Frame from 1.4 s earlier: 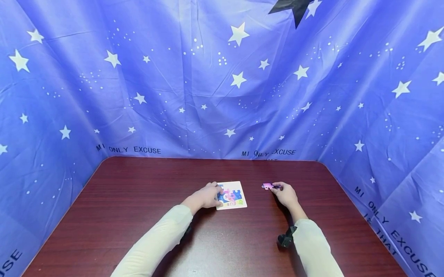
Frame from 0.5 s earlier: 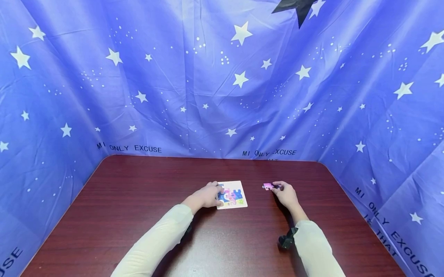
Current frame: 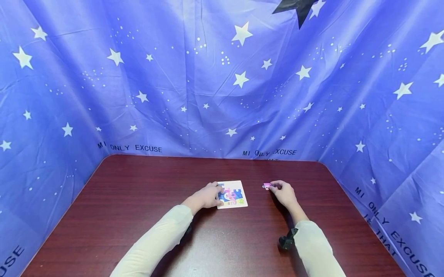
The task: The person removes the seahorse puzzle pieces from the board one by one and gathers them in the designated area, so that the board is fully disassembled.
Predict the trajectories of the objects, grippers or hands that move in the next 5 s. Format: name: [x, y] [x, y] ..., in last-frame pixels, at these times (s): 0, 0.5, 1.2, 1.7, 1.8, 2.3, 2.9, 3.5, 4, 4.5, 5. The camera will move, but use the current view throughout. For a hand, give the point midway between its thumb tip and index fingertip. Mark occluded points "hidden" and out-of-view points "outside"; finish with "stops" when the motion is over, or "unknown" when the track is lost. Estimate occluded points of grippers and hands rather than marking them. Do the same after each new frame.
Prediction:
right hand: [275, 186] [267, 185] [251, 186] [242, 186] [240, 186] [232, 187] [229, 189] stops

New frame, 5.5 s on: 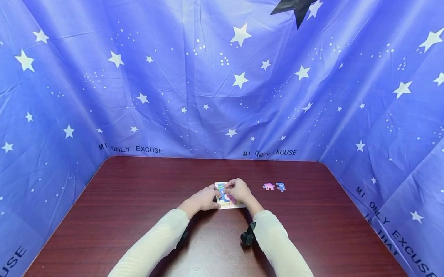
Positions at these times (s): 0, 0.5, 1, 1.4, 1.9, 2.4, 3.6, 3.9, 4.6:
blue and green corner puzzle piece: [221, 187] [221, 187] [222, 186] [223, 186] [225, 185] [229, 185] [242, 185] [244, 185] [248, 187]
right hand: [227, 191] [227, 191] [229, 189] [229, 188] [232, 187] [235, 187] [249, 187] [251, 188] [255, 189]

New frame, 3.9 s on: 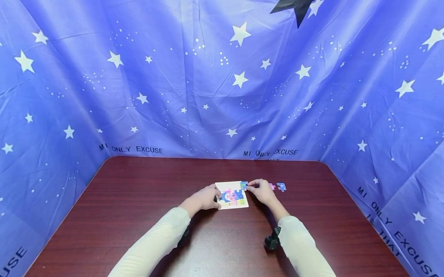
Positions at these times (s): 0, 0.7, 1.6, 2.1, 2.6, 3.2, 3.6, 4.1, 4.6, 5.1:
blue and green corner puzzle piece: [244, 185] [248, 187] [253, 187] stops
right hand: [251, 188] [256, 189] [260, 190] stops

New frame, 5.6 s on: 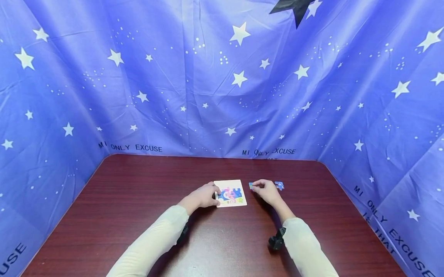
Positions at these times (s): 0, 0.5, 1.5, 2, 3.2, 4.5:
left hand: [222, 201] [225, 200] [230, 203] stops
right hand: [256, 188] [248, 191] [243, 193] stops

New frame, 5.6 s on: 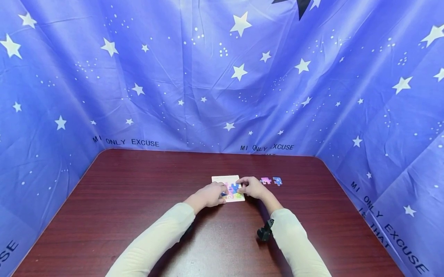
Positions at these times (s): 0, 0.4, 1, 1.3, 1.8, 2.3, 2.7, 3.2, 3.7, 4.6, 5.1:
blue edge puzzle piece with pink tab: [234, 188] [234, 188] [235, 187] [234, 187] [235, 187] [235, 187] [235, 187] [235, 187] [235, 186] [245, 185] [254, 187]
right hand: [240, 188] [240, 188] [240, 188] [240, 187] [240, 188] [240, 188] [240, 188] [240, 188] [240, 187] [251, 186] [260, 188]

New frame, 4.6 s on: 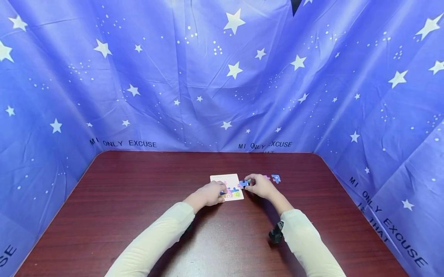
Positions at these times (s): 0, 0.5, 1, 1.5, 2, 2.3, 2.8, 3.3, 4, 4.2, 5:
blue edge puzzle piece with pink tab: [243, 184] [252, 185] [267, 187] [275, 188] stops
right hand: [249, 185] [258, 187] [273, 188] [283, 189] [285, 189] [285, 189] [285, 188] [285, 188] [285, 186] [282, 184] [256, 185]

